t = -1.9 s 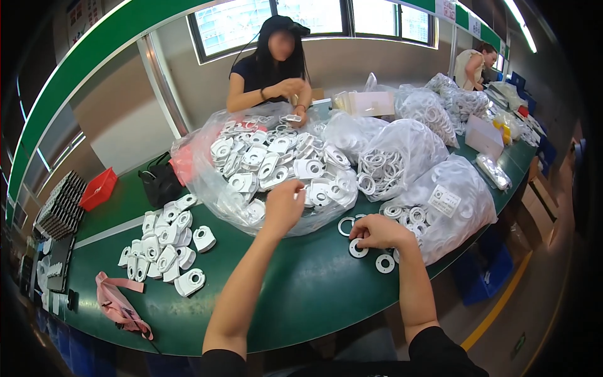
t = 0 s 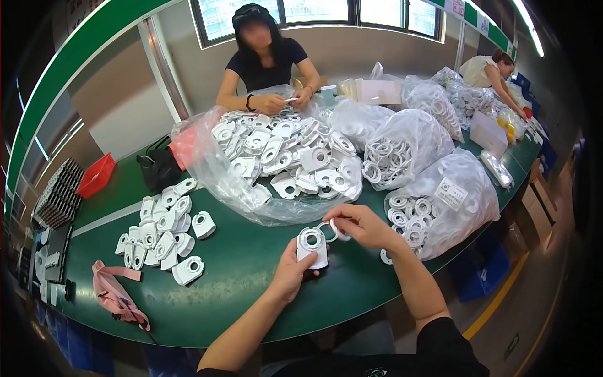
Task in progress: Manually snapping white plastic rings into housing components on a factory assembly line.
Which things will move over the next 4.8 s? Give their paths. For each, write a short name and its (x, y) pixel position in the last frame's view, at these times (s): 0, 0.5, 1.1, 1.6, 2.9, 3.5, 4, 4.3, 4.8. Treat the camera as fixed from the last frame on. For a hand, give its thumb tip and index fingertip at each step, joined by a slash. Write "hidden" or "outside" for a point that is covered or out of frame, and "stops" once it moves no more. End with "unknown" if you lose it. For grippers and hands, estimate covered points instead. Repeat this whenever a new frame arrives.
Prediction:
white plastic housing: (312, 249) (319, 259) (318, 263) (318, 257) (321, 263) (317, 245) (254, 220) (141, 235) hidden
flat white plastic ring: (340, 229) (323, 249) (322, 253) (323, 253) (315, 261) (315, 238) (243, 214) hidden hidden
left hand: (316, 252)/(313, 237) (321, 265)/(324, 246) (321, 257)/(325, 248) (323, 261)/(323, 249) (306, 249)/(306, 258) (318, 256)/(306, 248) (251, 228)/(248, 219) (148, 220)/(151, 218) (263, 194)/(259, 192)
right hand: (337, 227)/(329, 225) (321, 246)/(316, 241) (316, 247)/(314, 241) (323, 244)/(318, 242) (316, 248)/(315, 247) (313, 243)/(320, 236) (328, 221)/(327, 220) (336, 223)/(336, 217) (375, 258)/(383, 242)

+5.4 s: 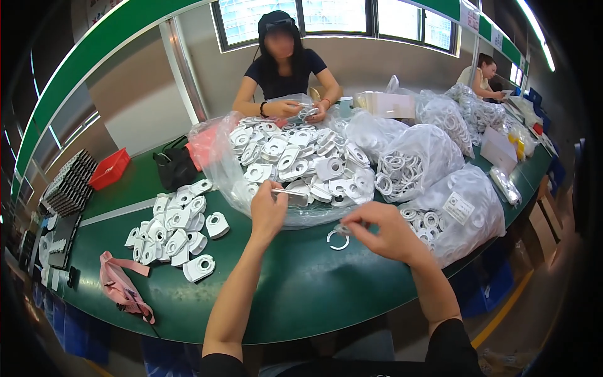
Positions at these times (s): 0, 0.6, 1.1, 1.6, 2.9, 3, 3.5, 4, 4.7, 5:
white plastic housing: (290, 193) (317, 251) (306, 247) (315, 247) (326, 256) (328, 256) (322, 266) (321, 252) (323, 230) (332, 233)
flat white plastic ring: (343, 229) (310, 240) (299, 238) (314, 238) (325, 249) (327, 252) (322, 258) (316, 251) (318, 224) (327, 230)
white C-shaped snap ring: (337, 239) (337, 239) (329, 234) (314, 236) (329, 246) (331, 249) (325, 257) (317, 250) (323, 222) (332, 226)
left hand: (283, 194)/(278, 193) (311, 243)/(317, 239) (302, 244)/(306, 233) (318, 259)/(319, 236) (328, 257)/(333, 243) (332, 257)/(335, 245) (315, 246)/(317, 254) (304, 238)/(318, 248) (326, 243)/(314, 235) (328, 245)/(319, 239)
right hand: (355, 230)/(350, 225) (326, 223)/(321, 218) (339, 241)/(341, 236) (326, 230)/(326, 231) (330, 233)/(328, 235) (333, 235)/(332, 237) (324, 241)/(327, 244) (324, 237)/(318, 237) (337, 221)/(335, 225) (333, 225)/(336, 225)

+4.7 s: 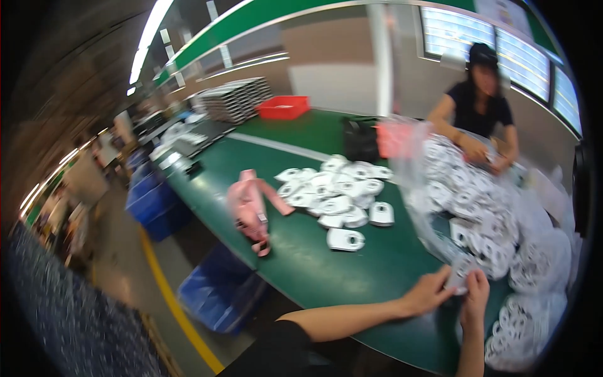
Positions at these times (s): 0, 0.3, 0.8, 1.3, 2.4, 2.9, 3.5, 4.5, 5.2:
white plastic housing: (460, 273) (463, 281) (441, 235) (337, 166) hidden hidden hidden hidden hidden
white plastic housing: hidden hidden hidden hidden (446, 223) (434, 272) (429, 273) (441, 283) (442, 285)
flat white plastic ring: hidden hidden hidden hidden (483, 305) (481, 300) (454, 265) (443, 273) (447, 277)
white C-shaped snap ring: hidden hidden hidden hidden hidden hidden hidden (514, 265) (451, 272)
left hand: (454, 286)/(449, 273) (453, 289)/(449, 279) (432, 239)/(428, 243) (342, 176)/(335, 170) (439, 231)/(455, 211) (433, 260)/(439, 261) (427, 260)/(433, 266) (443, 280)/(449, 275) (440, 296)/(448, 276)
right hand: (470, 273)/(466, 276) (465, 274)/(466, 276) (475, 271)/(469, 269) (486, 269)/(488, 267) (476, 307)/(489, 293) (477, 307)/(484, 300) (450, 281)/(456, 273) (509, 273)/(514, 270) (459, 276)/(458, 273)

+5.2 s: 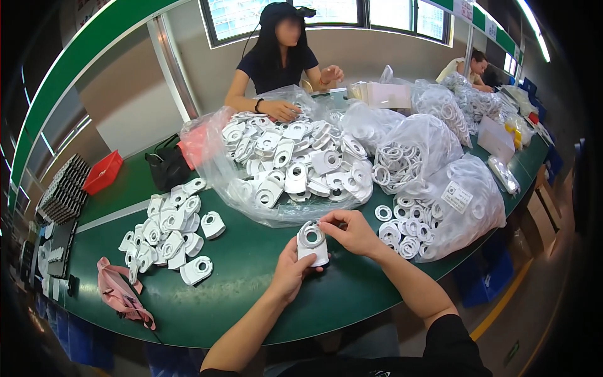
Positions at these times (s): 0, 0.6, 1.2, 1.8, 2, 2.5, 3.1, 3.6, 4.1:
white plastic housing: (312, 246) (315, 248) (311, 249) (319, 267) (320, 258) (325, 255) (311, 249) (306, 244) (171, 218)
flat white plastic ring: (311, 237) (314, 239) (313, 241) (322, 259) (321, 250) (320, 251) (304, 239) (305, 237) hidden
white C-shaped snap ring: (312, 230) (314, 236) (313, 239) (322, 258) (321, 249) (320, 250) (304, 238) (305, 236) hidden
left hand: (317, 257)/(313, 234) (315, 253)/(317, 237) (315, 251)/(314, 235) (311, 249)/(313, 256) (307, 243)/(312, 249) (310, 241)/(315, 249) (307, 237)/(303, 240) (314, 250)/(305, 237) (172, 223)/(174, 216)
right hand: (322, 228)/(320, 226) (323, 231)/(325, 231) (323, 229)/(319, 219) (320, 247)/(320, 245) (321, 235)/(320, 237) (322, 238)/(317, 238) (316, 232)/(314, 234) (316, 239)/(316, 231) (373, 210)/(380, 203)

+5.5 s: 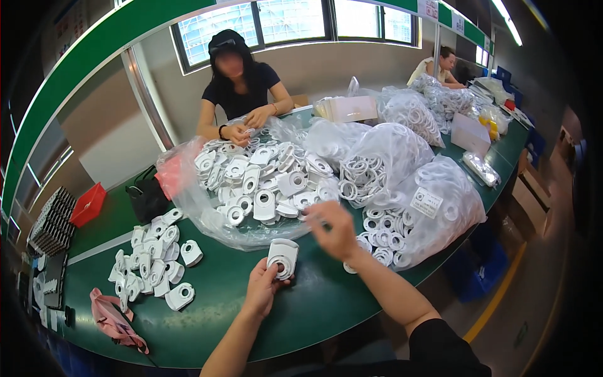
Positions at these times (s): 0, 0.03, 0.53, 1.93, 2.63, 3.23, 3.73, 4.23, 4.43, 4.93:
white plastic housing: (282, 258) (283, 258) (283, 274) (288, 265) (284, 267) (293, 281) (295, 260) (300, 271) (298, 272) (285, 264)
flat white plastic ring: (279, 267) (280, 266) (277, 266) (286, 257) (283, 259) (294, 272) (288, 255) (292, 271) (292, 271) (279, 256)
white C-shaped snap ring: hidden hidden (347, 202) (286, 254) (284, 257) (295, 271) (289, 254) (294, 270) (294, 270) (280, 255)
left hand: (278, 265)/(284, 259) (279, 265)/(284, 260) (277, 265)/(280, 263) (287, 265)/(291, 253) (287, 267)/(290, 254) (286, 267)/(287, 267) (288, 264)/(287, 256) (287, 265)/(295, 271) (286, 265)/(293, 271) (278, 260)/(274, 252)
right hand: (311, 223)/(309, 214) (321, 214)/(319, 203) (349, 196)/(348, 191) (292, 248)/(299, 249) (291, 251)/(298, 253) (292, 262)/(294, 261) (293, 246)/(289, 246) (293, 261)/(290, 261) (293, 261)/(289, 261) (289, 250)/(288, 250)

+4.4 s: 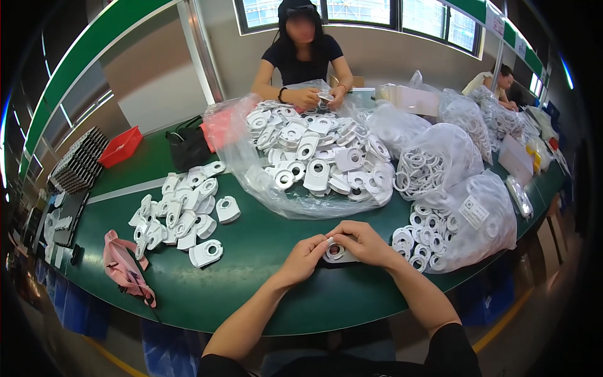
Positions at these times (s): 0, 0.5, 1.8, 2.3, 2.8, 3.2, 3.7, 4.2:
white plastic housing: (339, 251) (328, 240) hidden hidden hidden hidden hidden hidden
white plastic housing: (284, 179) (284, 179) (284, 179) (282, 175) (335, 237) (329, 246) stops
flat white plastic ring: (334, 249) (325, 230) hidden hidden hidden hidden hidden hidden
white C-shaped snap ring: (334, 248) (325, 229) hidden hidden hidden hidden hidden hidden
flat white plastic ring: hidden (402, 238) (402, 238) (399, 237) (349, 220) (331, 235) stops
white C-shaped snap ring: hidden hidden hidden hidden hidden hidden (396, 195) (401, 182)
left hand: (329, 241)/(333, 249) (322, 234)/(318, 225) (257, 173)/(256, 166) (277, 181)/(270, 170) (319, 231)/(332, 225) (322, 238)/(331, 235) (330, 242)/(333, 238) (330, 243)/(330, 235)
right hand: (337, 239)/(331, 238) (335, 227)/(333, 226) (403, 236)/(398, 224) (402, 237)/(401, 227) (357, 228)/(355, 223) (401, 189)/(400, 173) (396, 201)/(396, 195) (404, 188)/(405, 181)

